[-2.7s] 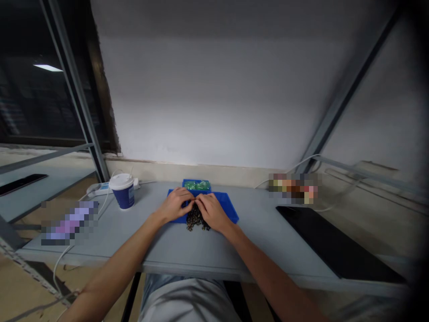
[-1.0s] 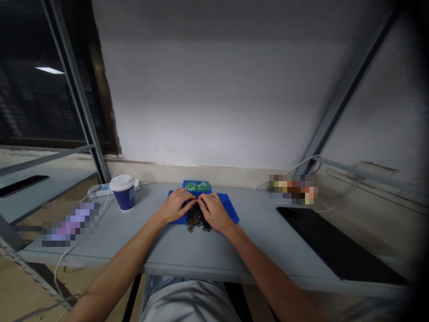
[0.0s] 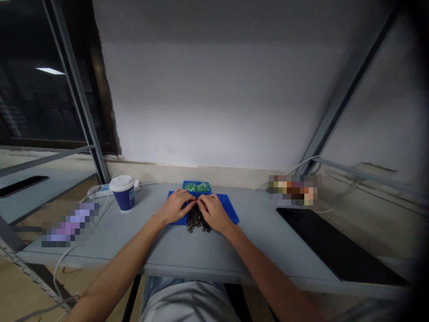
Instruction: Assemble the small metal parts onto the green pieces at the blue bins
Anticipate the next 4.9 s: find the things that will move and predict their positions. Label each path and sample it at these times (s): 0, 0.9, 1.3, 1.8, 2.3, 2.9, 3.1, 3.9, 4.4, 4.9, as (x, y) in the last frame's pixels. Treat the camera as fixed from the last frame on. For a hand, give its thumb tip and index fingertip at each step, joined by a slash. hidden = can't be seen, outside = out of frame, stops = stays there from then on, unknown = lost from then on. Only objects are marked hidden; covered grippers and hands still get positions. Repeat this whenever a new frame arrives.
left hand: (195, 203)/(196, 203) (194, 203)/(196, 203) (195, 202)/(196, 203) (195, 202)/(196, 203) (195, 202)/(196, 203) (195, 201)/(197, 203) (194, 202)/(196, 203) (178, 194)/(183, 190) (183, 196)/(189, 193) (184, 197)/(190, 194)
right hand: (198, 201)/(197, 207) (197, 202)/(197, 206) (198, 202)/(197, 206) (198, 203)/(197, 204) (198, 202)/(197, 206) (197, 201)/(197, 207) (197, 201)/(197, 207) (192, 214)/(192, 218) (190, 232)/(191, 232) (190, 233)/(190, 233)

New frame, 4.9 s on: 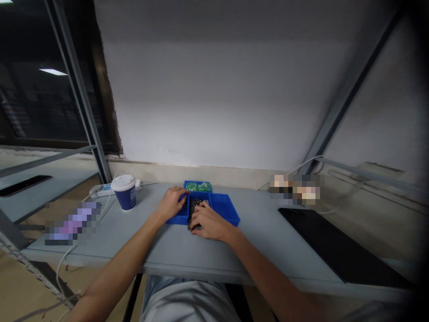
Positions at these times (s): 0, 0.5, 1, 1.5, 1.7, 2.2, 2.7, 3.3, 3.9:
small metal part: hidden (193, 225) (198, 205) (197, 203) stops
left hand: (185, 197)/(191, 194) (187, 196)/(192, 194) (192, 202)/(198, 203) (196, 205)/(198, 205) stops
right hand: (191, 232)/(191, 233) (194, 228)/(194, 232) (200, 207)/(198, 208) (200, 204)/(197, 205) (199, 202)/(196, 202) stops

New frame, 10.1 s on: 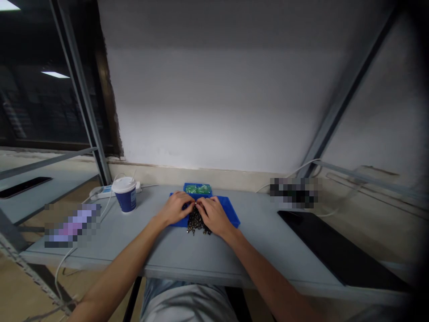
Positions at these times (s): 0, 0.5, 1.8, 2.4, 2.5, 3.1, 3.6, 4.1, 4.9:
left hand: (195, 204)/(195, 206) (195, 206)/(197, 207) (181, 197)/(185, 196) (187, 198)/(191, 196) (188, 198)/(193, 197) (191, 200)/(195, 199) (199, 210)/(196, 210) (197, 211)/(198, 213) (194, 204)/(194, 207)
right hand: (197, 204)/(196, 208) (197, 204)/(196, 210) (192, 229)/(190, 232) (195, 228)/(190, 233) (194, 228)/(191, 234) (194, 231)/(192, 236) (204, 206)/(201, 205) (201, 206)/(197, 205) (197, 201)/(194, 203)

